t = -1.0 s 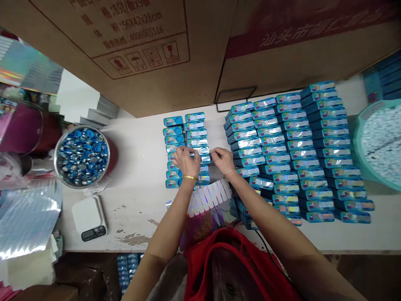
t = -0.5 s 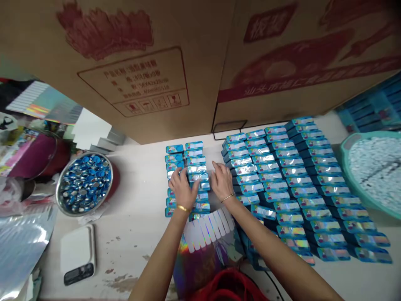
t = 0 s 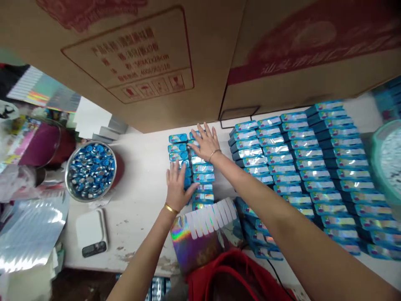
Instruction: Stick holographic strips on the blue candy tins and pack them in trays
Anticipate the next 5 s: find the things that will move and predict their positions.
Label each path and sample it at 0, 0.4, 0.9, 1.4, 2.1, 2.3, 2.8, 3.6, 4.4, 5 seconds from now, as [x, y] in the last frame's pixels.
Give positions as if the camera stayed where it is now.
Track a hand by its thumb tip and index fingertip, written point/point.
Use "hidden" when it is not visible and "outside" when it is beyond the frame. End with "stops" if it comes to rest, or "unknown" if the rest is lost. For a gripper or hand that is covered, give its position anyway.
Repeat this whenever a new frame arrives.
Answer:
holographic sticker sheet: [204, 234] [206, 243] [130, 229] [130, 229] [130, 229] [130, 229] [130, 229] [130, 229] [134, 234] [150, 300]
short row of blue candy tins: [200, 146] [200, 146] [200, 146] [200, 147] [213, 148] [216, 146] stops
long row of blue candy tins: [204, 196] [204, 196] [208, 229] [205, 214] [233, 214] [233, 218] stops
bunch of three blue candy tins: [203, 170] [203, 170] [203, 170] [203, 170] [203, 170] [207, 175] [219, 171] [234, 175] stops
left hand: [197, 185]/[184, 166] [168, 236]/[164, 238] [207, 252]/[193, 219] [223, 235]/[210, 205] [242, 230]/[234, 201] [203, 202]/[204, 179] [216, 188]/[221, 170] [205, 215]/[199, 202] [123, 235]/[121, 218] [133, 275]/[136, 269]
right hand: [189, 145]/[191, 131] [201, 159]/[204, 141] [199, 157]/[202, 139] [190, 145]/[190, 134] [205, 151]/[204, 137] [217, 182]/[218, 172] [232, 199]/[226, 195] [259, 245]/[256, 229] [237, 280]/[233, 264] [144, 271]/[153, 268]

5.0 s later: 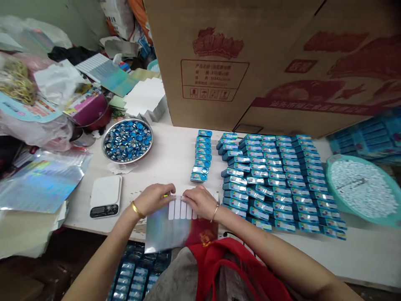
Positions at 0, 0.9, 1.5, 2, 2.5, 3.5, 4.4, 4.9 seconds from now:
holographic sticker sheet: [179, 224] [264, 200] [258, 191] stops
holographic strip: hidden [240, 164] [215, 173] [207, 174] [203, 176] [209, 170] stops
holographic strip: hidden hidden hidden hidden hidden hidden [233, 173] [214, 164]
left hand: [176, 196]/[176, 196] [237, 173]/[239, 173] [210, 170]/[205, 173] [201, 173]/[199, 174] [203, 173]/[190, 170] [231, 174]/[233, 173] [226, 175]/[221, 177] [205, 165]/[203, 167]
right hand: [184, 196]/[186, 200] [243, 165]/[252, 171] [222, 173]/[220, 179] [213, 174]/[214, 180] [211, 175]/[211, 177] [240, 174]/[240, 181] [244, 171]/[236, 177] [218, 167]/[219, 172]

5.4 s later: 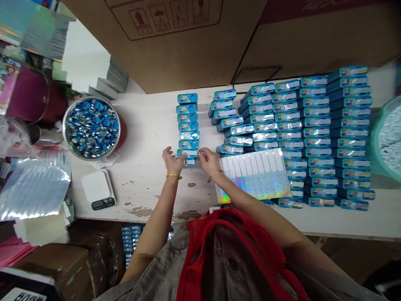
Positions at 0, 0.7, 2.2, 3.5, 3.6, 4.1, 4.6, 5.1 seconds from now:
holographic sticker sheet: [254, 176] [254, 178] [248, 183] [249, 190] [250, 197] outside outside outside
left hand: [186, 153]/[172, 147] [217, 162]/[221, 163] [185, 143]/[184, 145] [220, 197]/[212, 200] [222, 207]/[213, 208] outside outside [200, 274]/[190, 249]
right hand: [199, 153]/[197, 153] [227, 157]/[226, 156] [202, 144]/[203, 149] [227, 194]/[234, 171] [225, 207]/[234, 178] outside/[265, 294] outside unknown

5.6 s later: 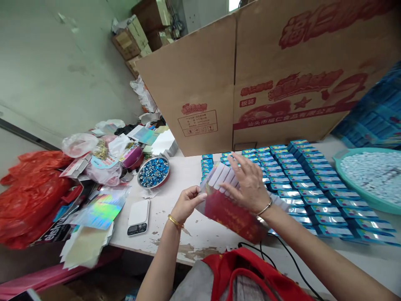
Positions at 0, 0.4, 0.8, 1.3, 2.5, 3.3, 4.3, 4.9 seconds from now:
holographic sticker sheet: [231, 202] [215, 208] [213, 203] [199, 215] [200, 193] [204, 194] stops
holographic strip: hidden hidden hidden hidden [211, 181] [210, 170] [214, 173] [213, 173]
left hand: [208, 194]/[202, 199] [206, 187]/[200, 180] [191, 177]/[188, 185] [187, 208]/[181, 203] [210, 186]/[213, 184] [207, 168]/[205, 171] [210, 173]/[203, 170] [212, 181]/[213, 181]
right hand: [221, 185]/[223, 162] [205, 192]/[201, 192] [200, 191]/[206, 199] unknown

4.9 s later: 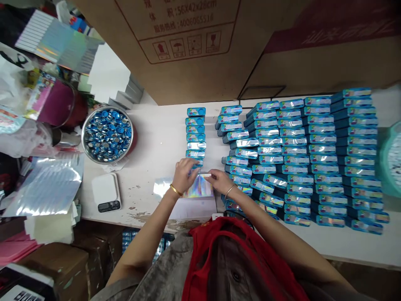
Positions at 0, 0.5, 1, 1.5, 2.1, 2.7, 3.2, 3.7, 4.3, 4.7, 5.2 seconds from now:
holographic sticker sheet: [187, 186] [185, 181] [189, 182] [189, 182] [189, 182] [192, 187] [190, 187] [195, 170] stops
holographic strip: hidden [204, 167] [198, 149] [200, 138] stops
holographic strip: hidden hidden hidden hidden hidden hidden hidden [197, 142] [198, 128] stops
left hand: [199, 167]/[200, 164] [200, 176]/[205, 175] [192, 145]/[186, 149] [192, 136]/[191, 138] [194, 137]/[179, 131] [201, 180]/[203, 176] [202, 193]/[204, 192] [192, 138]/[186, 143] [190, 127]/[190, 129] [192, 128]/[190, 130] [192, 129]/[176, 123]
right hand: [203, 177]/[207, 179] [205, 167]/[208, 174] [210, 150]/[206, 151] [207, 135]/[209, 142] [207, 145]/[201, 140] [207, 178]/[210, 184] [206, 173]/[210, 180] [206, 141]/[205, 147] [205, 126]/[205, 131] [205, 127]/[205, 131] [204, 139]/[201, 129]

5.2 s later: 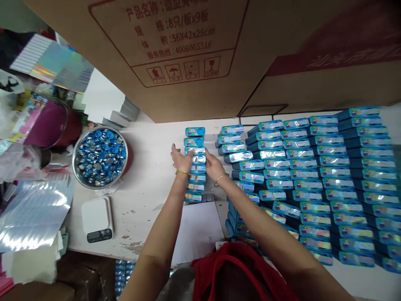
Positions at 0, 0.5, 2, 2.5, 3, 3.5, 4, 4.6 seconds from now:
holographic sticker sheet: [202, 198] [197, 207] [185, 246] [186, 239] hidden hidden hidden hidden
holographic strip: hidden hidden hidden [181, 233] [196, 184] [198, 148] [197, 140] [195, 142]
holographic strip: hidden hidden hidden [152, 224] [170, 155] [176, 130] [174, 118] [165, 130]
left hand: [193, 150]/[175, 143] [180, 198]/[178, 196] [182, 222]/[185, 205] [171, 252]/[147, 235] [188, 182]/[168, 163] [191, 147]/[174, 135] [188, 142]/[175, 124] [189, 142]/[168, 133]
right hand: [206, 160]/[202, 149] [215, 195]/[214, 194] [195, 213]/[198, 218] [197, 213]/[197, 211] [208, 177]/[207, 181] [207, 143]/[208, 153] [205, 139]/[205, 148] [203, 144]/[197, 141]

